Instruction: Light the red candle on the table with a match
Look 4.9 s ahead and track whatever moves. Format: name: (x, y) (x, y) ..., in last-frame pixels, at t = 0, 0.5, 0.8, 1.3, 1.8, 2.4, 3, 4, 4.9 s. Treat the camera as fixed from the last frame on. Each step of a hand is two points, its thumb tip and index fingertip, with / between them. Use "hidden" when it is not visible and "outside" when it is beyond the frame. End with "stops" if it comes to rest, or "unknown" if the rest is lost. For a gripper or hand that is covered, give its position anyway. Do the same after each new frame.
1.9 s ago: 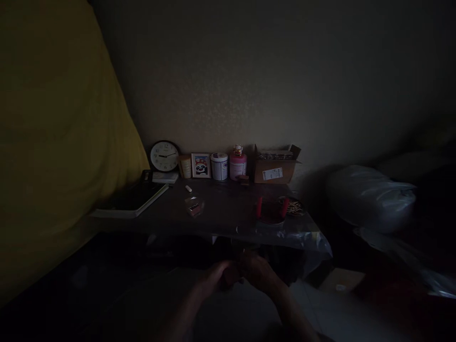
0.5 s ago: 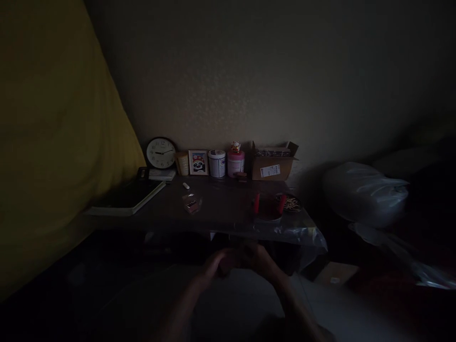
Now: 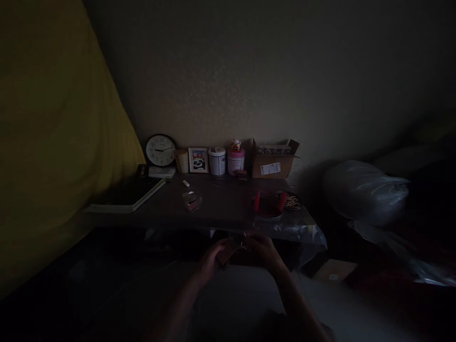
small matchbox: (227, 253) (226, 255) (227, 258) (228, 263) (228, 256) (228, 254) (228, 252) (225, 249) (224, 250)
left hand: (225, 245)/(232, 240) (228, 248)/(234, 245) (229, 249)/(235, 248) (232, 253)/(237, 258) (228, 249)/(235, 244) (225, 247)/(231, 239) (224, 245)/(230, 237) (222, 242)/(227, 232) (223, 239)/(226, 241)
right hand: (246, 236)/(243, 238) (244, 242)/(240, 241) (240, 247)/(236, 250) (241, 254)/(234, 255) (243, 239)/(242, 241) (242, 243)/(237, 243) (243, 244)/(237, 243) (226, 254)/(227, 235) (225, 256)/(222, 242)

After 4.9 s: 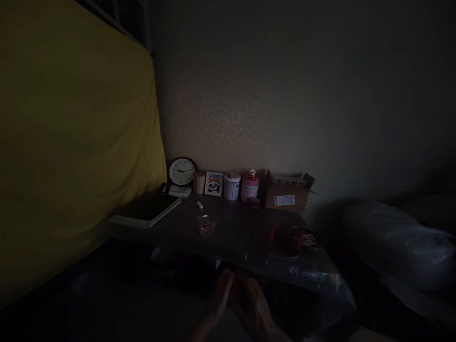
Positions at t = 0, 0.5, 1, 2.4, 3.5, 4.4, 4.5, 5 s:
small matchbox: (234, 288) (236, 289) (236, 281) (244, 283) (244, 279) (253, 271) (251, 269) (228, 269)
wooden matchstick: hidden hidden hidden hidden hidden (266, 269) (271, 263) (286, 259)
left hand: (234, 274)/(237, 276) (240, 280)/(242, 273) (237, 275)/(241, 272) (242, 277)/(245, 275) (246, 273)/(248, 267) (253, 265)/(254, 262) (250, 266)/(250, 263) (228, 266)/(228, 266)
right hand: (235, 296)/(233, 278) (243, 286)/(241, 274) (258, 275)/(254, 275) (254, 278)/(248, 281) (259, 276)/(251, 276) (272, 271)/(264, 268) (277, 267)/(270, 265) (292, 264)/(288, 261)

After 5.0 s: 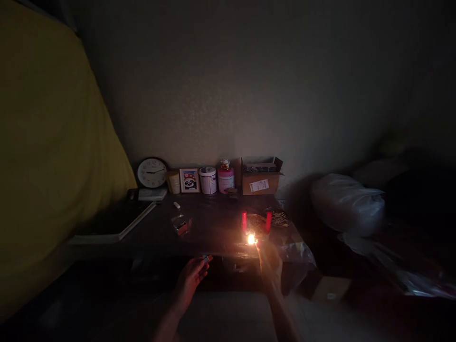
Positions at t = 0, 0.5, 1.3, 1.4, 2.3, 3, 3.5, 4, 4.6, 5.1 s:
wooden matchstick: (254, 241) (254, 243) (250, 227) (250, 226) (249, 212) (248, 211) (248, 211) (290, 211) (292, 227) (283, 211)
right hand: (259, 244)/(257, 243) (258, 245)/(257, 244) (256, 232)/(257, 231) (257, 230)/(257, 230) (253, 214)/(253, 215) (252, 214)/(252, 214) (253, 214)/(252, 214) (295, 214)/(293, 216) (297, 229)/(296, 229) (284, 212)/(284, 212)

